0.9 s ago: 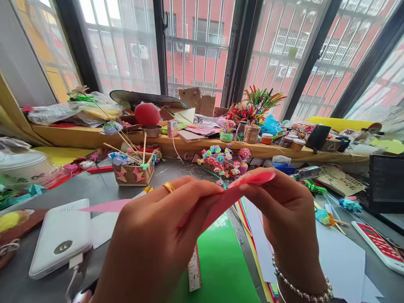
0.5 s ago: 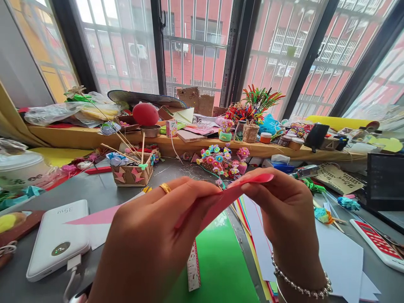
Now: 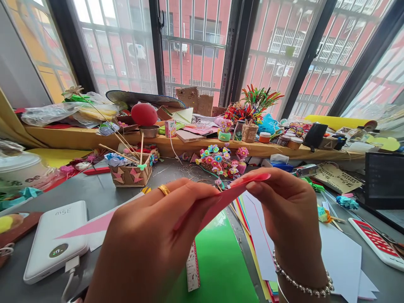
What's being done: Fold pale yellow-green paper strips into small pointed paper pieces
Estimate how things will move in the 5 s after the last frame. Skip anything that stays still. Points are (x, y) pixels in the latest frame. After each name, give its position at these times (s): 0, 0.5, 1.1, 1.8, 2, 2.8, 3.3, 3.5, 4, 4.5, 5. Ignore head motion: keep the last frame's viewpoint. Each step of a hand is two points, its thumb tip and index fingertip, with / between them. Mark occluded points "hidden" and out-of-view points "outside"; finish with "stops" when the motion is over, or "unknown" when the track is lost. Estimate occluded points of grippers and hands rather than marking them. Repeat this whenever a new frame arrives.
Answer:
pink-red paper sheet: (215, 205) (215, 204) (214, 205) (215, 203) (214, 204) (214, 205) (212, 202) (214, 203) (215, 198) (220, 188) (223, 187)
left hand: (212, 204)/(220, 202) (208, 202)/(218, 204) (211, 201)/(219, 201) (211, 201)/(219, 203) (209, 202)/(218, 202) (208, 205)/(218, 203) (209, 205)/(213, 202) (211, 208)/(215, 201) (208, 193)/(216, 191) (203, 181)/(204, 167) (181, 186)/(183, 182)
right hand: (245, 186)/(252, 181) (248, 183)/(253, 178) (251, 182)/(257, 181) (257, 175)/(253, 175) (257, 175)/(256, 176) (258, 178)/(260, 179) (252, 180)/(249, 174) (243, 185)/(241, 185) (233, 193)/(238, 184) (229, 186)/(229, 178) (252, 172)/(255, 164)

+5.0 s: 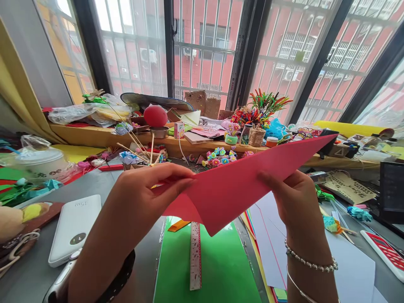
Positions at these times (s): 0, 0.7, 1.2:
left hand: (192, 183)/(194, 180) (192, 186)/(194, 183) (208, 182)/(213, 180)

